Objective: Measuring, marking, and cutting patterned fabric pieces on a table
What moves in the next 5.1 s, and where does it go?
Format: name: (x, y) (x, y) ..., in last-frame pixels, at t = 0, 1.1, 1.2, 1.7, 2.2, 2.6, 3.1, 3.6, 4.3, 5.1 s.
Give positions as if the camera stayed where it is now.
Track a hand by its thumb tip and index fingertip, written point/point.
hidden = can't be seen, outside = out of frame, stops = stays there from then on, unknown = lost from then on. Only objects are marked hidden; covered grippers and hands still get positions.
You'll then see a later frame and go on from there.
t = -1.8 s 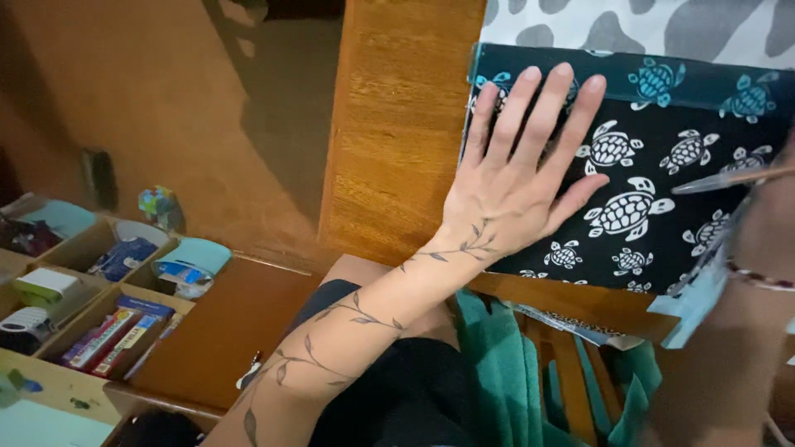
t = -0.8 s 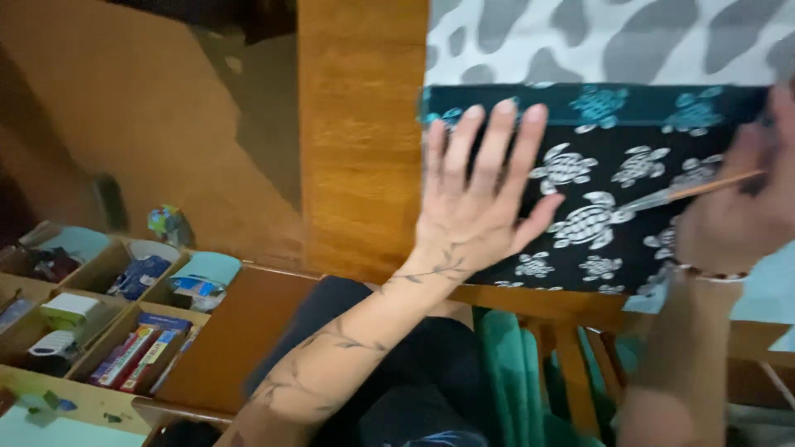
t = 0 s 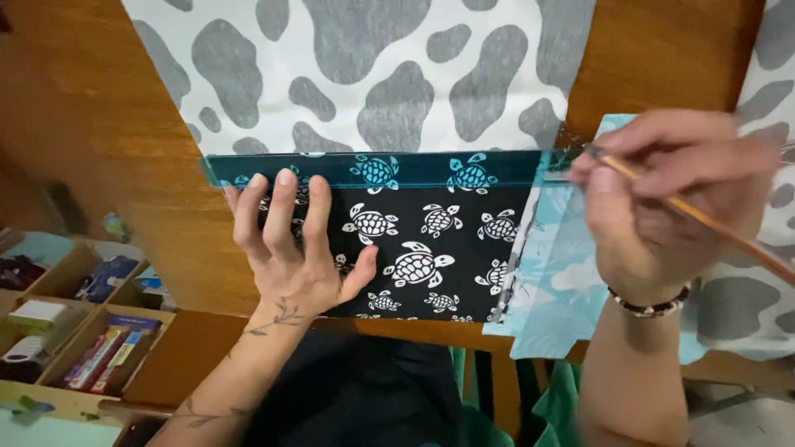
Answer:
translucent blue ruler: (397, 170) (406, 172) (407, 168) (404, 171) (597, 228) (651, 294) stops
orange pen with clear cap: (689, 211) (683, 206) (686, 203) (553, 267) (547, 342) hidden hidden hidden outside outside
black turtle-print fabric: (391, 236) (391, 236) (391, 236) (391, 236) (423, 247) outside outside outside outside outside
left hand: (374, 249)/(322, 181) (381, 248)/(329, 181) (382, 248)/(328, 180) (368, 245)/(349, 218) (377, 221)/(343, 159) outside outside outside outside outside
right hand: (602, 178)/(630, 183) (552, 158)/(563, 169) (551, 157)/(562, 168) (553, 174)/(544, 163) (583, 295)/(593, 287) outside/(619, 391) outside outside outside outside

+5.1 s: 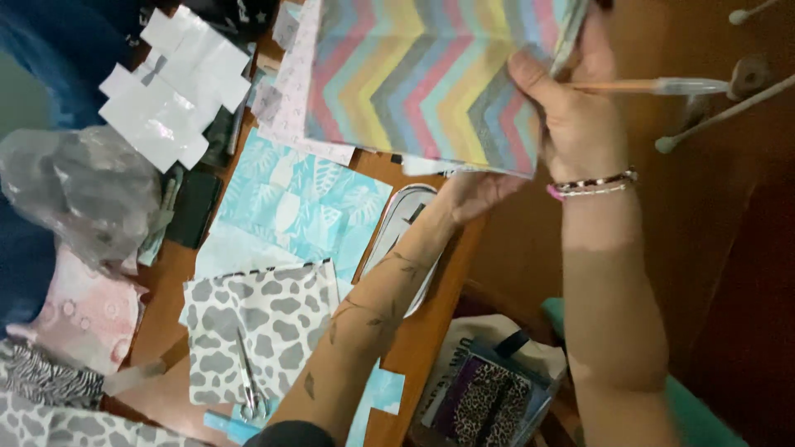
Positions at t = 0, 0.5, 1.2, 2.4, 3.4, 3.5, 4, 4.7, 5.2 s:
translucent blue ruler: (230, 427) (230, 427) (230, 427) (230, 427) outside outside outside outside outside
orange pen with clear cap: (634, 87) (585, 157) hidden hidden outside outside outside outside outside
pastel chevron fabric stack: (435, 75) (484, 128) (479, 113) hidden hidden hidden hidden hidden hidden
left hand: (483, 149)/(507, 143) (439, 107)/(453, 101) (413, 117)/(411, 116) outside outside outside outside outside outside
right hand: (513, 60)/(540, 11) (519, 151)/(552, 93) (500, 148)/(529, 107) (334, 435)/(336, 425) outside outside outside outside outside

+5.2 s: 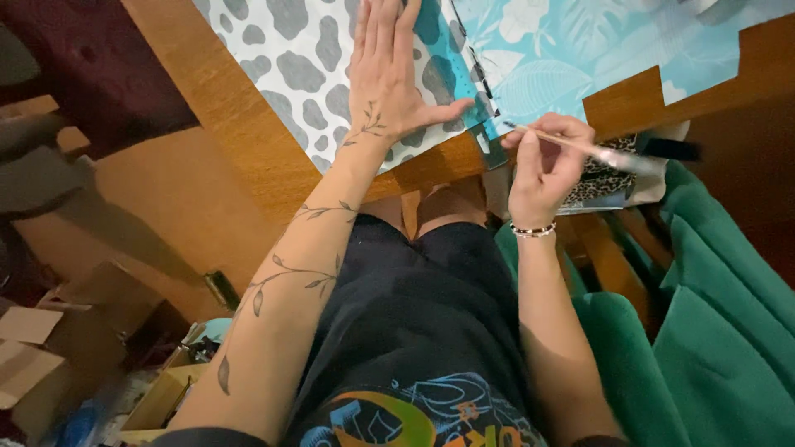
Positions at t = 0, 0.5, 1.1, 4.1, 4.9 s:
translucent blue ruler: (455, 60) (449, 64) (445, 66) (408, 72) (277, 24)
orange pen with clear cap: (578, 145) (546, 146) (537, 144) hidden outside
long grey cow-print fabric: (317, 62) (317, 62) (317, 62) (337, 52) (288, 92)
left hand: (482, 97)/outside (479, 98)/outside (476, 96)/(417, 2) (404, 129)/(334, 84) (296, 41)/(210, 64)
right hand: (532, 131)/(542, 131) (504, 123)/(508, 121) (497, 121)/(502, 117) outside (377, 1)/outside

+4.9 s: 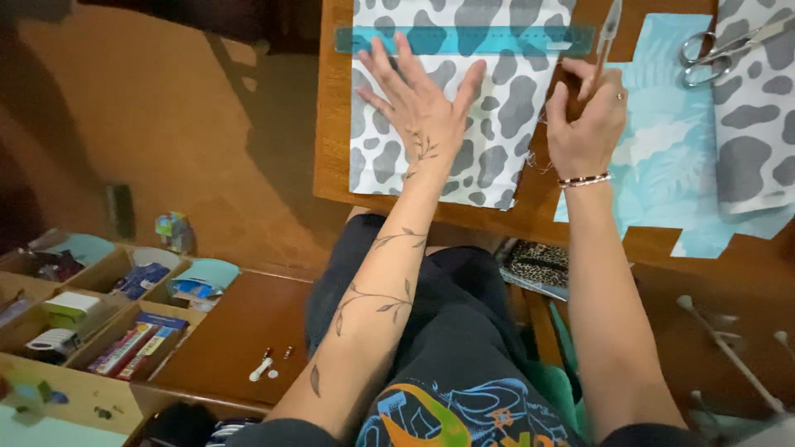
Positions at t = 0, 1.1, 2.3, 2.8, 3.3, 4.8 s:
translucent blue ruler: (465, 40) (470, 42) (481, 42) (435, 55) (426, 65) (630, 249)
orange pen with clear cap: (604, 50) (612, 52) (622, 45) (461, 19) hidden (667, 130)
left hand: (481, 67)/(396, 36) (483, 58)/(398, 39) (487, 57)/(381, 45) (450, 77)/(390, 44) (469, 63)/(397, 46) (486, 189)/(461, 83)
right hand: (565, 83)/(570, 70) (557, 70)/(575, 48) (580, 43)/(585, 42) (418, 34)/(425, 27) outside (596, 151)/(627, 144)

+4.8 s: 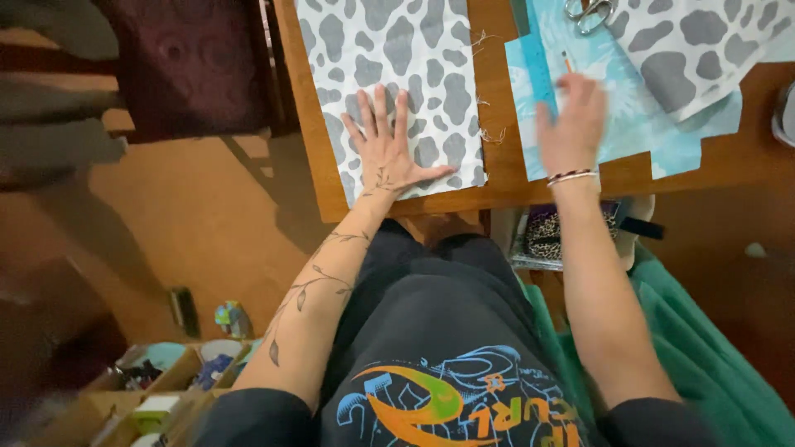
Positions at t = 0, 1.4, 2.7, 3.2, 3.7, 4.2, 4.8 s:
orange pen with clear cap: (570, 67) hidden hidden hidden (583, 100) stops
left hand: (457, 171)/(403, 93) (433, 203)/(454, 170) (432, 203)/(451, 172) (432, 204)/(451, 173) (429, 197)/(444, 177) (428, 182)/(439, 158) (439, 115)/(434, 104)
right hand: (533, 109)/(551, 92) (458, 178)/(476, 186) (469, 176)/(478, 177) (471, 181)/(480, 177) (447, 137)/(460, 116) unknown

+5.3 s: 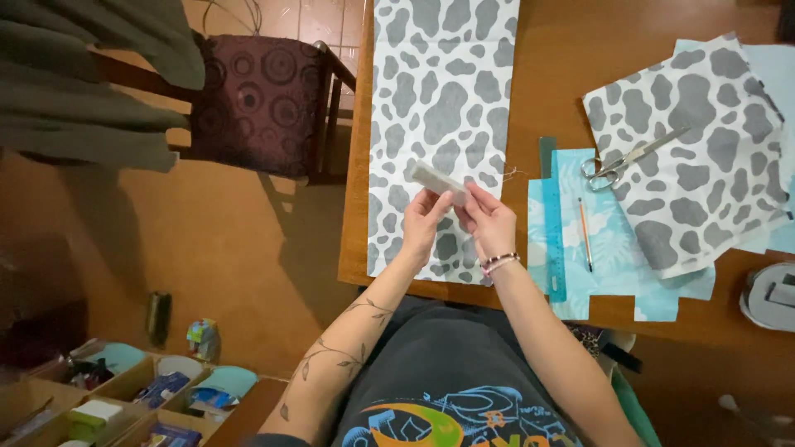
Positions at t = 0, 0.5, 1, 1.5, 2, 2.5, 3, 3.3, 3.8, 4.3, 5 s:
small translucent plastic pin box: (439, 184) (432, 180) (422, 110) (432, 94) stops
left hand: (450, 193)/(448, 191) (438, 186)/(440, 192) (425, 111)/(431, 127) (453, 150)/(452, 151) (437, 244)/(442, 239) (446, 281)/(469, 269) (461, 261)/(470, 255) (465, 262)/(479, 233) (464, 261)/(479, 230) (464, 261)/(479, 225) (462, 254)/(474, 223)
right hand: (466, 198)/(468, 186) (464, 183)/(463, 173) (460, 184)/(460, 179) (471, 206)/(466, 196) (473, 203)/(477, 198) (499, 281)/(505, 278) (479, 261)/(482, 260) (478, 261)/(481, 260) (478, 255)/(483, 256) (477, 246)/(480, 246) (480, 238)/(481, 240)

